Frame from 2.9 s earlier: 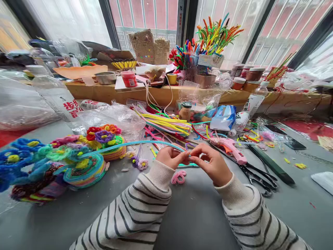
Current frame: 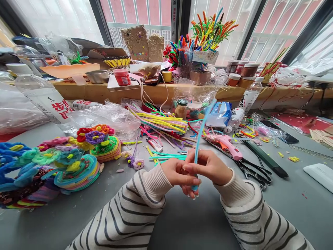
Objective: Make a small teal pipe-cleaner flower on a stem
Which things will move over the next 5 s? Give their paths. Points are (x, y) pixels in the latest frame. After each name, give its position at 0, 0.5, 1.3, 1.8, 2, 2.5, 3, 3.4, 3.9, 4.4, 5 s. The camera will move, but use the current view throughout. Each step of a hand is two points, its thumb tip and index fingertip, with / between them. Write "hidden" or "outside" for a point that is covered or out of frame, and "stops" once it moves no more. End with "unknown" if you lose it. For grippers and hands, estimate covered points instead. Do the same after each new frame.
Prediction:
light blue pipe cleaner: (199, 138) (250, 128) (262, 134) (242, 106) (236, 110) (233, 136) (231, 142) (224, 140) (235, 138) (211, 121) (230, 105)
left hand: (204, 182)/(198, 186) (188, 149)/(186, 150) (187, 150)/(186, 152) (190, 154)/(188, 156) (189, 151)/(186, 154) (187, 149)/(184, 152) (189, 152)/(187, 148) (184, 149)/(184, 151) (184, 147)/(186, 151) (187, 154)/(187, 161) (188, 151)/(185, 149)
right hand: (187, 168)/(189, 170) (197, 145)/(195, 145) (193, 149)/(192, 149) (192, 150)/(191, 154) (192, 150)/(191, 153) (190, 152)/(190, 153) (193, 149)/(193, 153) (193, 149)/(192, 152) (192, 151)/(193, 154) (196, 151)/(195, 155) (192, 151)/(192, 154)

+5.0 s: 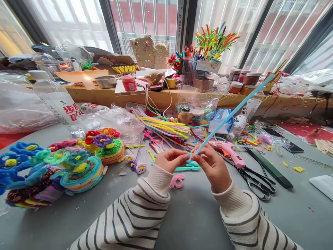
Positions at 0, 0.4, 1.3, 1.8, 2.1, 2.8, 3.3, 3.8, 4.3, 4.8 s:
light blue pipe cleaner: (233, 113) (254, 117) (214, 124) (219, 141) (222, 147) (229, 142) (209, 144) (192, 142) (200, 162) (200, 165)
left hand: (190, 157)/(188, 155) (190, 159)/(190, 154) (191, 158)/(178, 149) (191, 157)/(186, 150) (189, 156)/(190, 153) (192, 158)/(190, 159) (197, 168)/(194, 169) (185, 153)/(180, 156) (186, 160)/(187, 154) (190, 152)/(188, 149)
right hand: (194, 157)/(194, 160) (193, 156)/(191, 155) (193, 154)/(195, 158) (195, 154)/(195, 160) (192, 155)/(192, 157) (197, 151)/(197, 155) (194, 156)/(192, 160) (199, 155)/(199, 165) (194, 165)/(190, 166) (190, 164)/(188, 164)

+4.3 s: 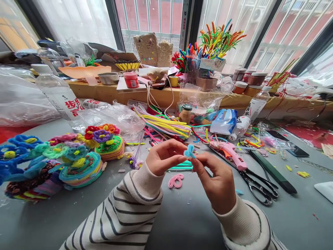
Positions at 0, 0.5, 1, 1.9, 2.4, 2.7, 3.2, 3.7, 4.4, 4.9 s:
light blue pipe cleaner: (200, 162) (200, 164) (181, 206) (173, 206) (175, 205) (176, 206) (174, 206) stops
left hand: (185, 158)/(187, 152) (190, 151)/(188, 148) (196, 160)/(192, 162) (194, 156)/(189, 156) (195, 157)/(189, 157) (197, 162)/(190, 160) (196, 161)/(189, 160) (195, 159)/(186, 159) (194, 160)/(186, 160) (196, 161)/(188, 161)
right hand: (193, 164)/(190, 165) (189, 163)/(188, 163) (198, 153)/(198, 160) (196, 157)/(195, 161) (197, 154)/(198, 158) (196, 154)/(197, 161) (196, 158)/(192, 164) (199, 150)/(198, 158) (195, 159)/(188, 160) (197, 159)/(188, 161)

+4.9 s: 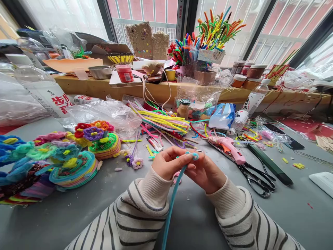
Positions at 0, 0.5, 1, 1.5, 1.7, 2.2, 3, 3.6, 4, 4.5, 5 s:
light blue pipe cleaner: (171, 205) (172, 206) (171, 207) (172, 207) (173, 207) (176, 209) (168, 208) (168, 209) (165, 210) (161, 212) (172, 210)
left hand: (195, 158)/(188, 157) (193, 153)/(189, 150) (193, 156)/(188, 151) (195, 155)/(192, 156) (199, 160)/(195, 159) (202, 167)/(191, 167) (196, 167)/(189, 167) (196, 168)/(189, 166) (195, 165)/(187, 161) (195, 170)/(191, 164) (194, 165)/(190, 170)
right hand: (197, 155)/(188, 158) (195, 153)/(194, 153) (206, 142)/(202, 147) (197, 148)/(198, 152) (199, 148)/(195, 151) (197, 153)/(198, 162) (202, 155)/(199, 148) (200, 162)/(195, 157) (197, 161)/(194, 158) (195, 166)/(198, 170) (192, 168)/(195, 171)

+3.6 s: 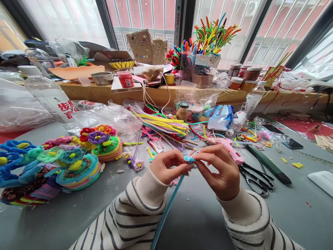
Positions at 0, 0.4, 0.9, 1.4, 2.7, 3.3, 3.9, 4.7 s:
light blue pipe cleaner: (168, 207) (165, 208) (161, 211) (171, 209) (210, 207) (194, 158) (209, 201) (175, 205)
left hand: (194, 168)/(187, 167) (193, 165)/(186, 162) (193, 170)/(189, 164) (193, 166)/(188, 170) (186, 161)/(181, 167) (177, 146)/(180, 154) (182, 153)/(175, 158) (189, 159)/(189, 161)
right hand: (198, 162)/(193, 158) (195, 161)/(192, 159) (193, 166)/(197, 170) (190, 169)/(194, 171) (187, 171)/(193, 182) (198, 163)/(194, 159) (183, 168)/(186, 174) (198, 150)/(193, 160)

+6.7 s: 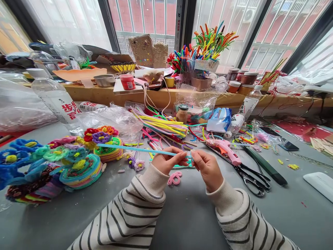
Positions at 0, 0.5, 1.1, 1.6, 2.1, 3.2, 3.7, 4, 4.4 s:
light blue pipe cleaner: (143, 150) (129, 171) (132, 197) (124, 184) (105, 179) (119, 167) (129, 169) (133, 165) (137, 153)
thin metal needle tool: (191, 154) (191, 154) (191, 154) (191, 154) (191, 154) (200, 157) (198, 143) (199, 146) (209, 139)
left hand: (188, 153)/(185, 155) (191, 160)/(190, 166) (185, 158)/(189, 166) (188, 162)/(191, 173) (172, 146)/(174, 154) (171, 146)/(175, 158) (183, 155)/(184, 168) (186, 157)/(185, 165) (175, 147)/(172, 145)
right hand: (193, 152)/(194, 166) (192, 154)/(195, 168) (197, 150)/(194, 167) (191, 156)/(191, 167) (196, 154)/(194, 155) (208, 163)/(209, 166) (191, 153)/(191, 162) (190, 156)/(194, 164) (198, 150)/(197, 156)

